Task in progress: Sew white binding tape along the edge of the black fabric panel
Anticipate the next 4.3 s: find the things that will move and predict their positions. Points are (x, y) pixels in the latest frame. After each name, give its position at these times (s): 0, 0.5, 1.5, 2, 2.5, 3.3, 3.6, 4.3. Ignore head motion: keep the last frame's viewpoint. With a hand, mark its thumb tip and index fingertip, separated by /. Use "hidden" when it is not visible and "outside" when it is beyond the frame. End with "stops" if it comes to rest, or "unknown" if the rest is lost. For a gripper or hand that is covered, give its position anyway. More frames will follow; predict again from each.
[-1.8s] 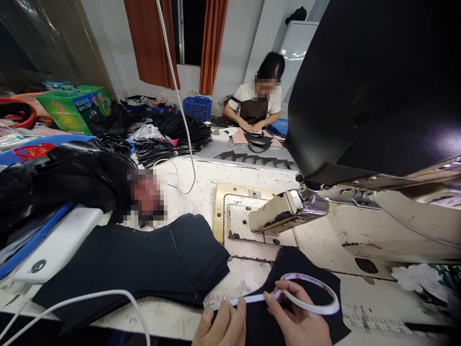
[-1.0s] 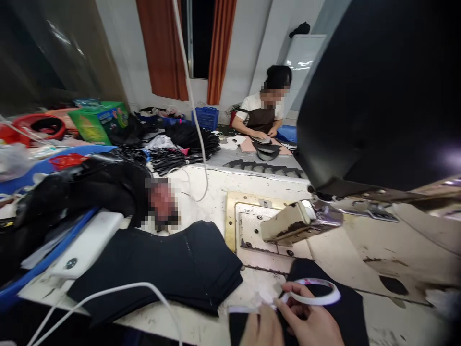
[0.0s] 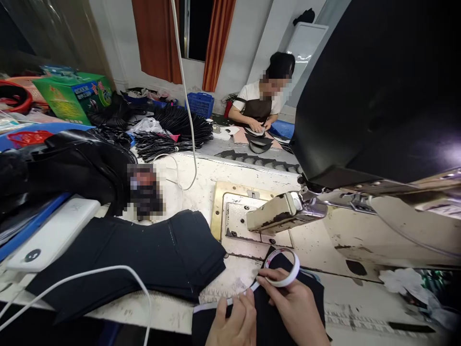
white tape roll: (282, 267) (277, 267) (285, 254) (291, 251) (294, 251) hidden hidden (293, 251)
black fabric panel: (267, 308) (265, 310) (273, 310) (277, 308) (283, 306) (277, 298) (275, 295) (281, 312)
left hand: (246, 312)/(249, 292) (242, 311)/(247, 293) (261, 311)/(264, 294) (263, 308)/(264, 292) (283, 304)/(272, 277) unknown
right hand: (259, 276)/(256, 274) (258, 275)/(255, 278) (268, 260)/(265, 260) (273, 251)/(269, 251) (275, 254)/(272, 251) unknown

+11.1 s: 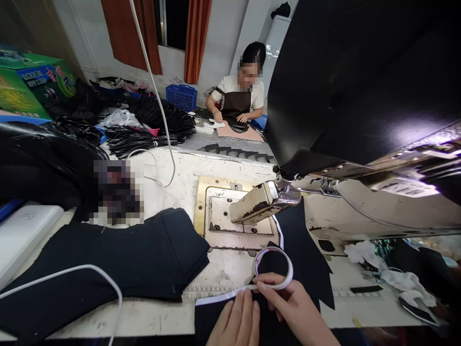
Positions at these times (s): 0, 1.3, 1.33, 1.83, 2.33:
white tape roll: (274, 268) (257, 265) (258, 265) (276, 245) (273, 243)
black fabric panel: (263, 315) (223, 316) (222, 316) (252, 307) (252, 305)
left hand: (251, 320)/(255, 302) (236, 315)/(241, 295) (237, 316)/(242, 295) (244, 306)/(246, 283) (241, 302)/(244, 281)
right hand: (259, 279)/(253, 279) (239, 275)/(236, 277) (238, 277)/(235, 277) (261, 258)/(259, 257) (258, 250)/(257, 250)

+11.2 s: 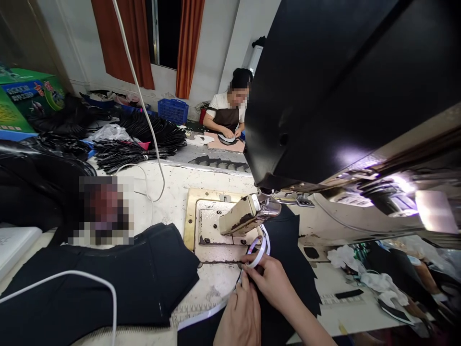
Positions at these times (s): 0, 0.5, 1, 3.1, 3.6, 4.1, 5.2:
white tape roll: (256, 250) (255, 250) (255, 250) hidden hidden (257, 282) (209, 296)
black fabric panel: (265, 322) (254, 317) (255, 318) (279, 267) stops
black fabric panel: (104, 284) (104, 284) (104, 284) hidden (226, 296) (226, 319) (231, 339)
left hand: (256, 310)/(251, 287) (236, 316)/(238, 301) (235, 313)/(239, 298) unknown
right hand: (246, 265)/(240, 265) (244, 262)/(239, 259) (240, 255)/(238, 257) unknown

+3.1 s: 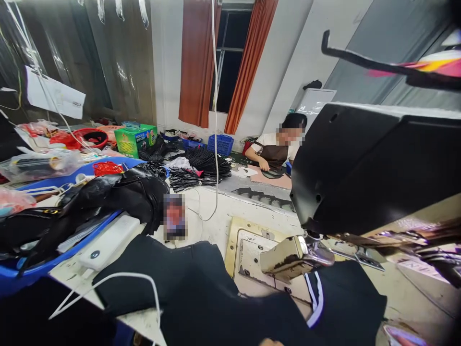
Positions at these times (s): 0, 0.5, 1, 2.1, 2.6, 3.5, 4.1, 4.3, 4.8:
white tape roll: hidden hidden (303, 341) (247, 328) (299, 340) (295, 333) (274, 314) (293, 332) (301, 319)

